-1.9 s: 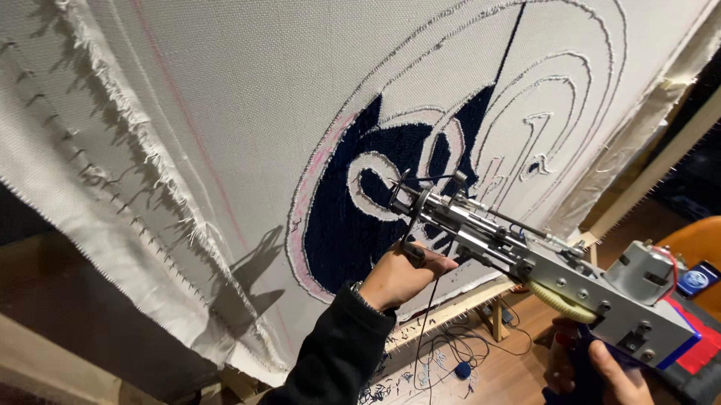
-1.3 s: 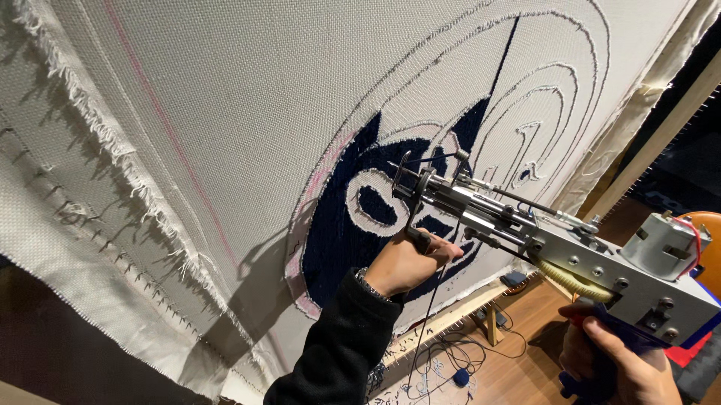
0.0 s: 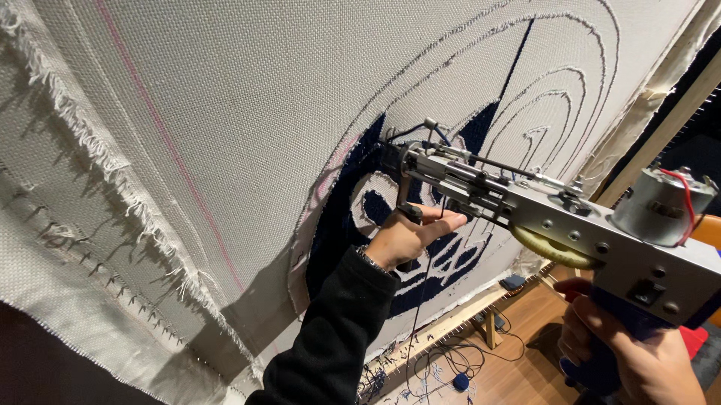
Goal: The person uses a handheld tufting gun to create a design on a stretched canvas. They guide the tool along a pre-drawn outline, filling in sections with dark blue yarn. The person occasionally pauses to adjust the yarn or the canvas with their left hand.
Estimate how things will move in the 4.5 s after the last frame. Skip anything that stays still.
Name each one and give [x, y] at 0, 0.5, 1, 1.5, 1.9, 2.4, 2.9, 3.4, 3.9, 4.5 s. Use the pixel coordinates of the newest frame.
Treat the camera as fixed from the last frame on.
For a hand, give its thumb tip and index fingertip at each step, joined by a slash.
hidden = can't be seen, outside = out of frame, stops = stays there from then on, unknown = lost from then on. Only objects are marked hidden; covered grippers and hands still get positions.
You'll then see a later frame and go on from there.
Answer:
silver and blue tufting gun: [561, 231] [537, 208] [544, 195] [550, 188] [584, 210] [590, 205] [611, 214] [666, 233] [607, 233] [583, 225]
left hand: [462, 224]/[465, 226] [446, 209]/[449, 206] [450, 189]/[451, 185] [446, 178]/[448, 171] [455, 199]/[468, 199] [470, 206]/[481, 201] [483, 211]/[493, 213] [516, 220]/[523, 223] [484, 240]/[492, 245] [482, 239]/[476, 245]
right hand: [584, 313]/[557, 289] [557, 287]/[539, 276] [557, 269]/[545, 265] [569, 270]/[542, 245] [604, 288]/[574, 275] [612, 288]/[578, 274] [630, 298]/[597, 283] [670, 319]/[633, 299] [634, 316]/[602, 300] [609, 307]/[584, 296]

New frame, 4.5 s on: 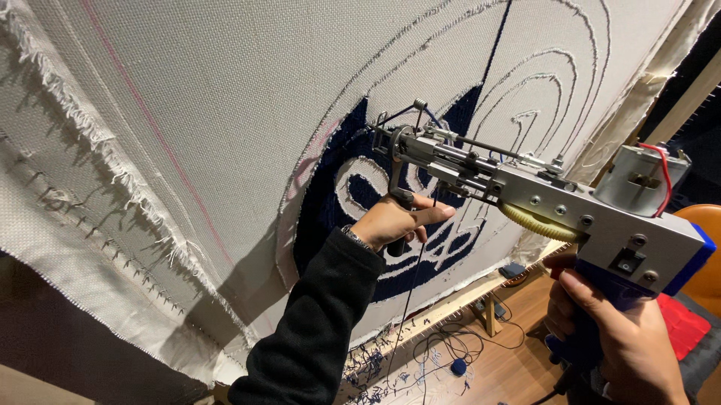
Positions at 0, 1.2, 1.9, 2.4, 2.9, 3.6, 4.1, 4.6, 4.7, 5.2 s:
silver and blue tufting gun: [546, 204] [506, 168] [525, 162] [588, 197] [566, 205] [529, 189] [503, 172] [509, 165] [508, 162] [529, 167]
left hand: [453, 218]/[450, 225] [430, 173]/[430, 165] [435, 165]/[439, 158] [460, 184]/[474, 188] [458, 215]/[464, 218] [442, 208]/[445, 211] [426, 188]/[431, 187] [428, 171]/[430, 160] [429, 168]/[427, 155] [441, 170]/[443, 159]
right hand: [565, 281]/[545, 271] [519, 233]/[516, 235] [534, 230]/[524, 220] [590, 274]/[570, 258] [586, 285]/[563, 273] [549, 268]/[533, 252] [517, 243]/[507, 241] [520, 232]/[516, 231] [522, 228]/[514, 228] [542, 241]/[527, 227]

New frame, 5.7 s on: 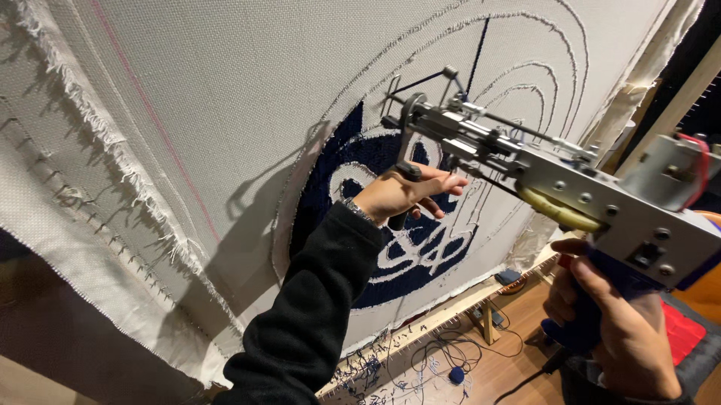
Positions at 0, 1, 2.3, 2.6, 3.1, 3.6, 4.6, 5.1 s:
silver and blue tufting gun: [569, 190] [529, 196] [487, 177] [487, 175] [469, 192] [475, 173] [491, 152] [523, 176]
left hand: [455, 183]/[467, 186] [440, 218]/[443, 221] [417, 184]/[413, 172] [415, 185]/[413, 172] [400, 183]/[407, 177] [399, 188]/[404, 174] [407, 159]/[413, 147] [424, 175]/[434, 186]
right hand: [577, 266]/[554, 253] [549, 267]/[532, 264] [499, 231]/[494, 230] [501, 230]/[493, 229] [479, 244]/[469, 235] [490, 239]/[479, 236] [500, 216]/[494, 218] [533, 243]/[518, 227]

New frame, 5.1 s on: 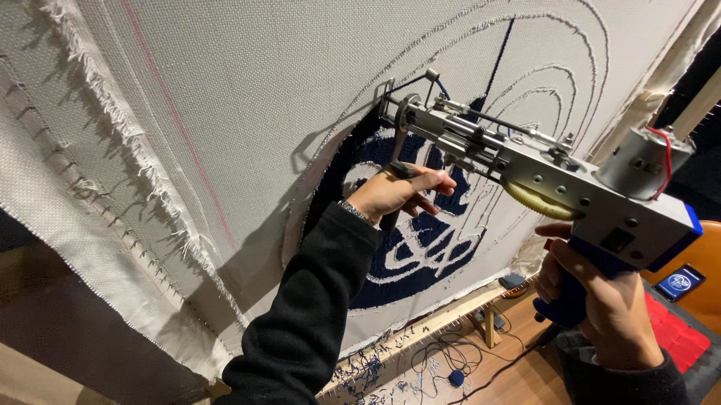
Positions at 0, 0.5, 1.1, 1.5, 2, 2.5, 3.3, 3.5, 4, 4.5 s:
silver and blue tufting gun: [548, 183] [594, 206] [598, 219] [591, 229] [564, 213] [542, 198] [509, 172] [512, 166] [521, 151] [550, 168]
left hand: [443, 178]/[452, 189] [468, 194]/[475, 204] [475, 213]/[475, 224] [476, 225]/[474, 239] [462, 221]/[457, 226] [448, 209]/[446, 216] [423, 176]/[426, 166] [426, 173]/[428, 160] [429, 159]/[434, 146] [446, 167]/[459, 172]
right hand: [557, 252]/[540, 235] [596, 278]/[572, 259] [604, 292]/[580, 270] [602, 296]/[579, 278] [581, 280]/[559, 266] [558, 263]/[540, 253] [521, 229]/[513, 229] [520, 223]/[516, 225] [529, 211]/[523, 212] [559, 230]/[544, 215]

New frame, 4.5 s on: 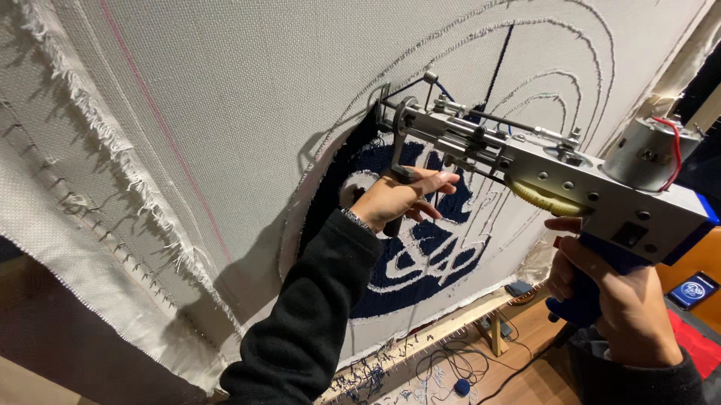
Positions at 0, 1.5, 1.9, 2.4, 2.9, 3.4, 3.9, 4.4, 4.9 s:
silver and blue tufting gun: [554, 180] [546, 194] [510, 181] [507, 175] [517, 163] [531, 169] [567, 189] [631, 197] [578, 194]
left hand: [446, 178]/[460, 182] [450, 214]/[451, 214] [430, 189]/[436, 190] [427, 183]/[431, 179] [431, 166]/[434, 167] [437, 168]/[441, 166] [457, 180]/[469, 190] [502, 198]/[501, 212] [463, 230]/[461, 240]
right hand: [564, 246]/[549, 229] [565, 265]/[545, 249] [526, 241]/[514, 237] [521, 237]/[517, 236] [530, 228]/[524, 230] [545, 242]/[526, 228] [582, 266]/[563, 252] [644, 273]/[614, 258] [609, 264]/[586, 252]

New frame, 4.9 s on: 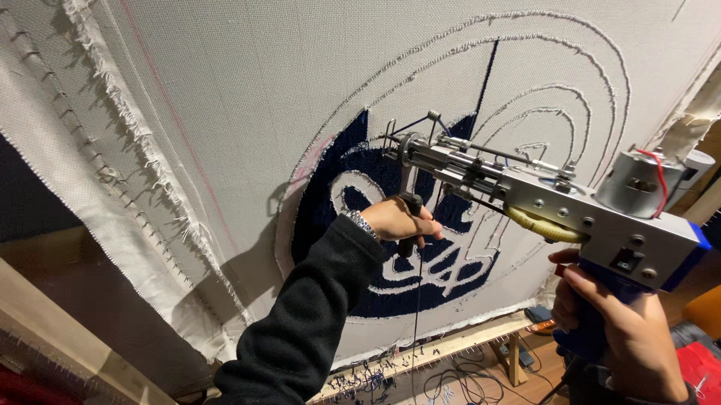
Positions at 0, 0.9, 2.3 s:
silver and blue tufting gun: [550, 207] [510, 199] [483, 175]
left hand: [441, 235]/[440, 246] [437, 221]/[411, 235] [414, 175]/[420, 176]
right hand: [570, 277]/[553, 265] [526, 265]/[515, 257] [491, 236]/[487, 235]

